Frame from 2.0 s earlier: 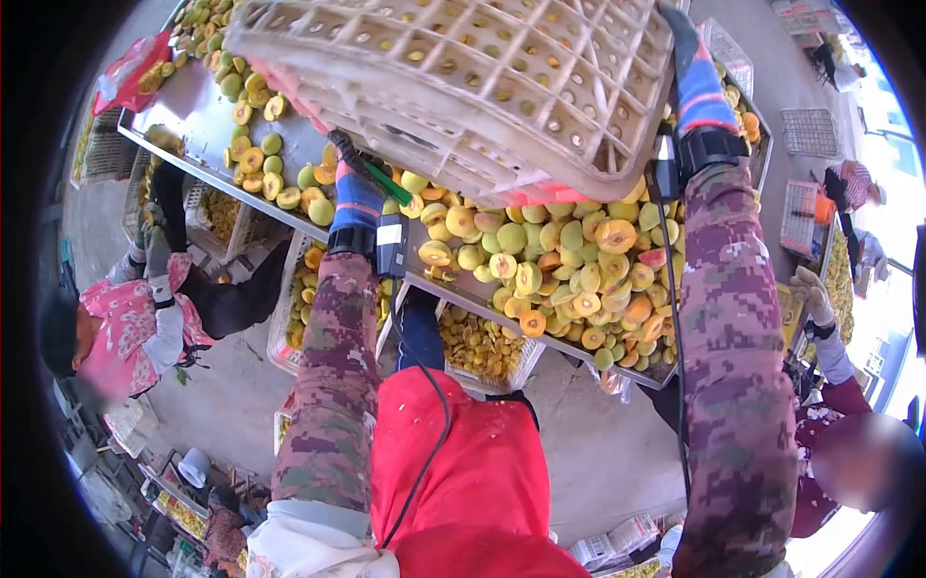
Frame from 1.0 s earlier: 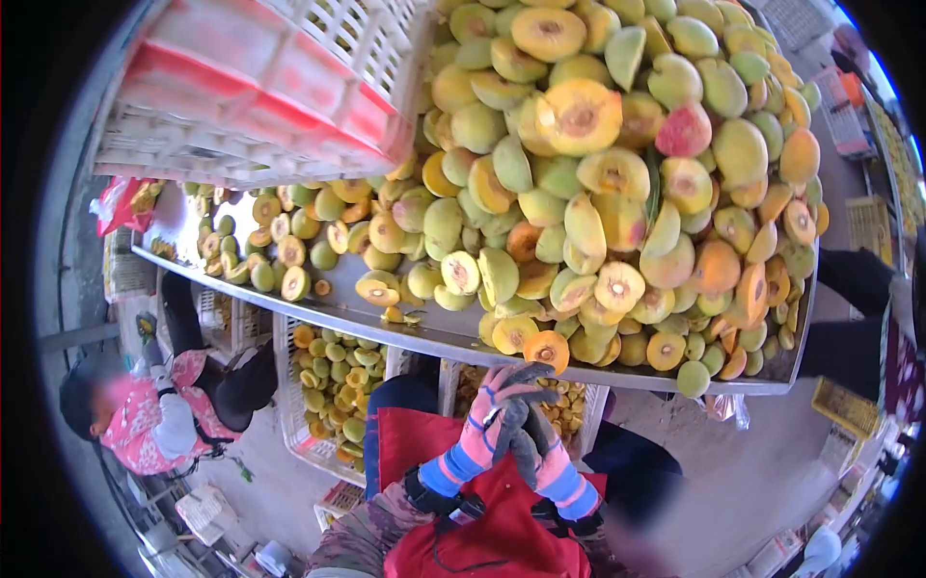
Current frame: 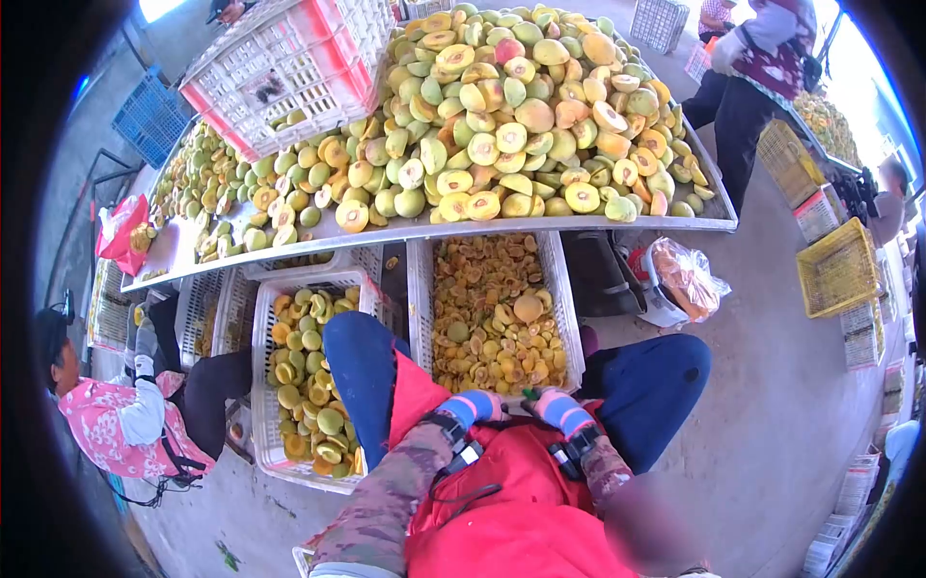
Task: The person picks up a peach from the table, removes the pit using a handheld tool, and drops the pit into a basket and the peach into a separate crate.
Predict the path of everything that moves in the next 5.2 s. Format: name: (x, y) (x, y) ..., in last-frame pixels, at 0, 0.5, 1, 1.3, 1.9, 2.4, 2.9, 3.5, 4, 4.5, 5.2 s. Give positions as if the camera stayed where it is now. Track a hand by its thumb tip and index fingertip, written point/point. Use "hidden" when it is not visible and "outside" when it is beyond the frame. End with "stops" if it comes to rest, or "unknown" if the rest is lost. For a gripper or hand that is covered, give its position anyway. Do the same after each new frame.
green-handled pitting tool: (530, 397) (512, 347) (540, 302) (496, 338) (460, 340) (474, 338) (484, 347) (511, 358) (462, 347) (507, 343) (576, 351)
yellow-green peach half: (457, 331) (459, 310) (463, 273) (450, 301) (440, 318) (458, 313) (481, 317) (442, 298) (446, 319) (327, 334) hidden
left hand: (509, 416)/(502, 409) (467, 341)/(456, 318) (435, 259)/(461, 252) (414, 288)/(448, 277) (413, 294)/(433, 293) (418, 281)/(456, 292) (474, 289)/(491, 306) (408, 277)/(438, 269) (418, 293)/(441, 293) (303, 313)/(303, 306) (529, 300)/(528, 282)
right hand: (520, 404)/(532, 393) (508, 354)/(506, 347) (540, 312)/(536, 306) (499, 356)/(502, 337) (458, 347)/(470, 336) (474, 368)/(466, 352) (479, 365)/(473, 360) (508, 359)/(522, 353) (463, 359)/(467, 336) (511, 357)/(503, 335) (576, 353)/(570, 351)

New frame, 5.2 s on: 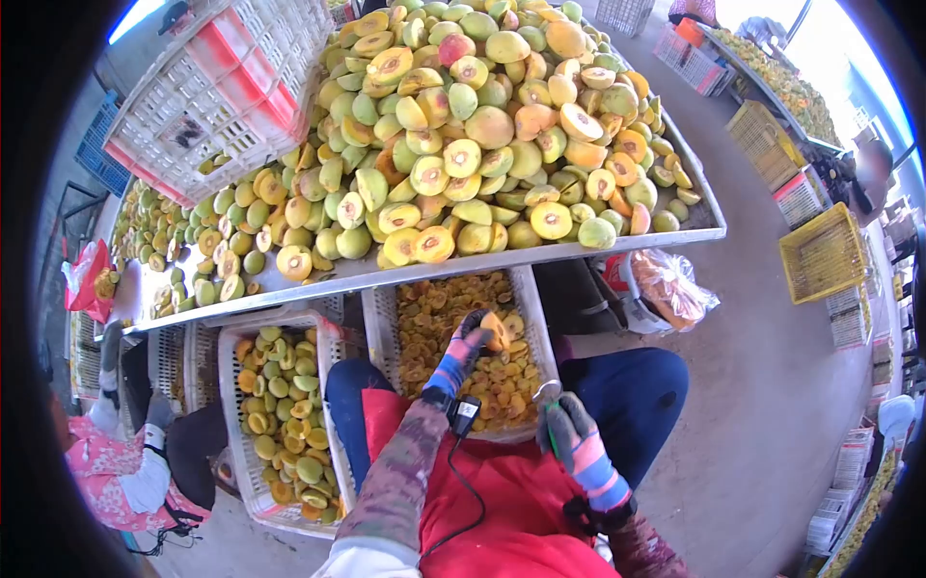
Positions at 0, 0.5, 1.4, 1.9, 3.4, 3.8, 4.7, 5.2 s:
green-handled pitting tool: (551, 412) (455, 402) (452, 418) (451, 431) (455, 350) (425, 367) (534, 344) (538, 372)
large orange peach half: (493, 331) (429, 389) (444, 393) (459, 403) (330, 379) (380, 377) (242, 358) (242, 358)
left hand: (498, 339)/(495, 316) (431, 395)/(411, 363) (423, 398)/(430, 382) (439, 394)/(460, 392) (311, 387)/(280, 361) (336, 360)/(350, 343) (429, 336)/(424, 325) (469, 352)/(464, 336)
right hand: (551, 416)/(544, 411) (456, 413)/(464, 406) (454, 451)/(442, 438) (444, 447)/(444, 436) (448, 356)/(461, 346) (426, 378)/(432, 363) (526, 353)/(524, 345) (527, 378)/(532, 367)

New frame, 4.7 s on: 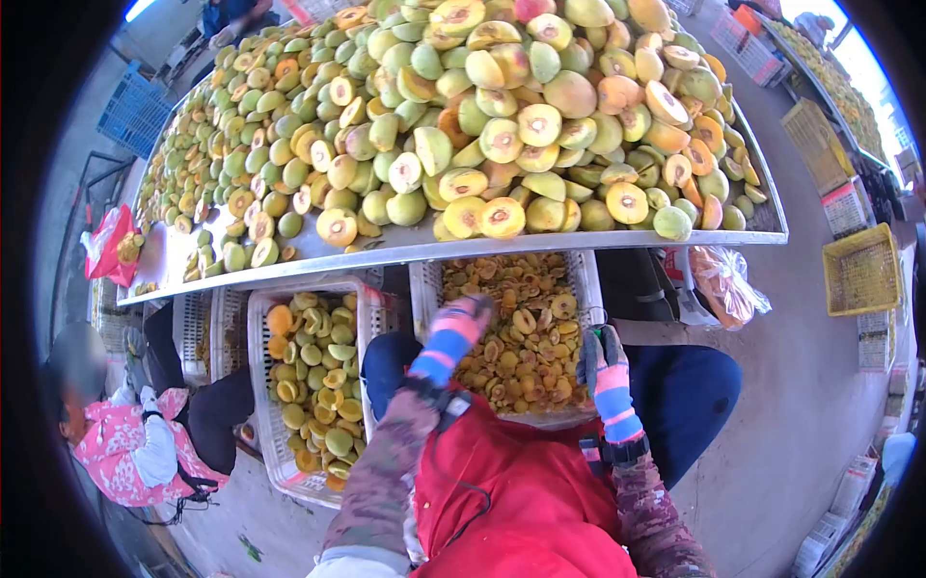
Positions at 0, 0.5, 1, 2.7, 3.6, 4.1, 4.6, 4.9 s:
green-handled pitting tool: (596, 334) (601, 367) (515, 388) (514, 402) (544, 377) (545, 334) (531, 375) (530, 346)
small yellow peach half: hidden hidden (475, 363) (514, 401) (480, 370) (461, 371) hidden hidden
yellow-orange peach half: (564, 306) (564, 306) (564, 306) (564, 306) (564, 306) (564, 306) (515, 348) (515, 325)
left hand: (483, 314)/(477, 301) (520, 331)/(515, 313) (482, 359)/(471, 328) (502, 387)/(518, 368) (478, 360)/(467, 323) (422, 345)/(439, 336) (466, 350)/(437, 311) (475, 333)/(482, 318)
right hand: (587, 343)/(585, 333) (589, 373)/(595, 361) (519, 413)/(516, 395) (507, 437)/(503, 412) (536, 388)/(544, 377) (540, 344)/(550, 335) (514, 365)/(516, 364) (517, 350)/(520, 343)

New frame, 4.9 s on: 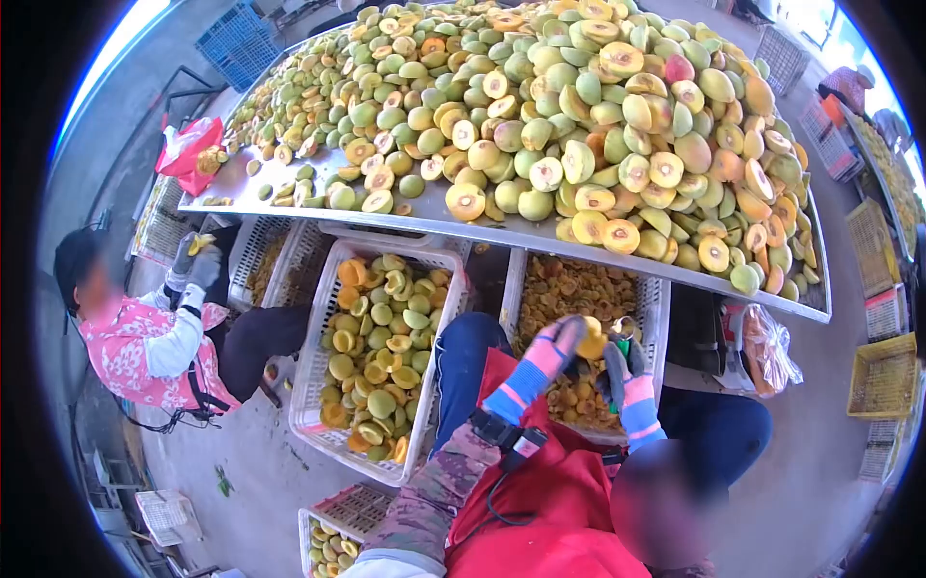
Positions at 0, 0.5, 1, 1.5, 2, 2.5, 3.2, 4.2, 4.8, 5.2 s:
green-handled pitting tool: (622, 347) (678, 392) (667, 386) (618, 402) (620, 414) (591, 416) (594, 419) (614, 389) (530, 398) (608, 383)
pale yellow peach half: hidden hidden (626, 328) (588, 382) (595, 391) (585, 409) (602, 404) (542, 362) (483, 356) hidden
left hand: (577, 325)/(580, 317) (621, 323)/(611, 307) (630, 323)/(628, 320) (596, 390)/(595, 364) (595, 396)/(598, 365) (556, 370)/(593, 377) (607, 372)/(613, 390) (517, 335)/(539, 331) (447, 329)/(476, 331) (450, 206)/(427, 174)
right hand: (613, 346)/(614, 343) (692, 375)/(681, 374) (662, 395)/(659, 388) (611, 420)/(614, 410) (616, 426)/(624, 420) (581, 429)/(605, 401) (577, 439)/(581, 420) (601, 398)/(612, 390) (525, 412)/(532, 397) (609, 394)/(615, 387)

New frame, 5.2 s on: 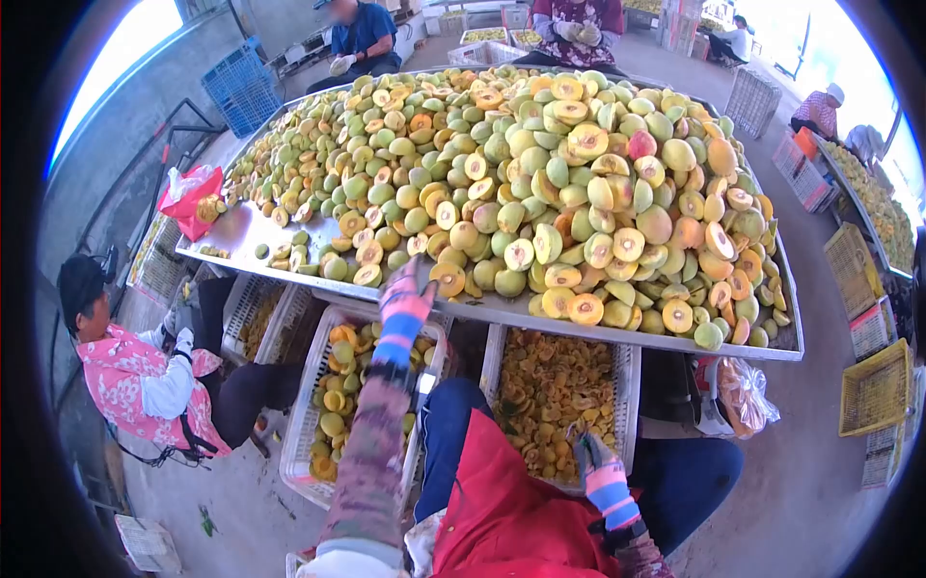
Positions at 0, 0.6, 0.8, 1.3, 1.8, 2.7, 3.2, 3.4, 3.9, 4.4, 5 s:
green-handled pitting tool: (577, 441) (570, 419) (574, 428) (562, 434) (562, 453) (569, 463) (604, 435) (551, 439) (572, 429) (607, 452) (561, 435)
golden peach half with red center: (447, 279) (543, 391) (561, 414) (563, 422) (567, 436) (566, 431) (518, 409) (526, 414) (402, 422) hidden hidden
left hand: (433, 285)/(413, 255) (538, 378)/(549, 359) (570, 412)/(560, 384) (548, 395)/(560, 392) (576, 428)/(582, 424) (556, 386)/(581, 409) (488, 375)/(528, 381) (499, 388)/(531, 387) (394, 413)/(391, 401) (498, 290)/(498, 256) (508, 385)/(537, 375)
right hand: (578, 450)/(584, 443) (564, 434)/(576, 422) (565, 439)/(581, 423) (550, 452)/(557, 429) (547, 472)/(545, 460) (571, 468)/(572, 490) (585, 442)/(593, 439) (544, 448)/(557, 437) (558, 440)/(564, 431) (600, 458)/(599, 456) (565, 449)/(564, 436)

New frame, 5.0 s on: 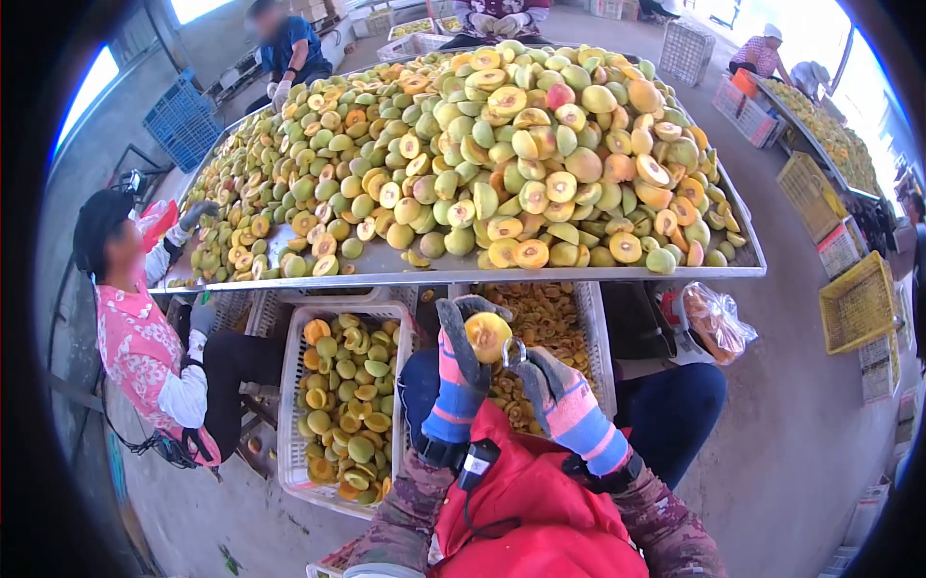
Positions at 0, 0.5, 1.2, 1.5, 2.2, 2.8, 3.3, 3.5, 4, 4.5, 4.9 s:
green-handled pitting tool: (519, 361) (528, 375) (537, 394) (575, 402) (505, 386) (587, 387) (542, 364) (549, 386) (557, 405) (528, 391) (524, 395)
yellow peach half with green skin: (488, 337) (516, 357) (525, 366) (499, 343) (378, 383) hidden hidden hidden hidden hidden hidden
yellow peach half: (503, 228) (503, 228) (503, 228) (503, 228) (503, 228) (504, 223) (495, 314) (520, 339) (538, 354) (517, 372) (531, 377)
left hand: (455, 316)/(485, 308) (496, 331)/(518, 335) (514, 321)/(536, 346) (460, 310)/(500, 315) (358, 373)/(373, 370) (505, 230)/(493, 201) (478, 309)/(489, 293) (510, 339)/(516, 312) (534, 383)/(530, 349) (490, 334)/(526, 343) (517, 336)/(534, 366)
right hand: (526, 374)/(524, 363) (529, 373)/(536, 362) (547, 393)/(541, 421) (561, 401)/(564, 391) (500, 405)/(507, 392) (583, 396)/(586, 385) (546, 363)/(537, 369) (562, 369)/(537, 393) (568, 381)/(554, 406) (533, 419)/(524, 397) (529, 421)/(520, 412)

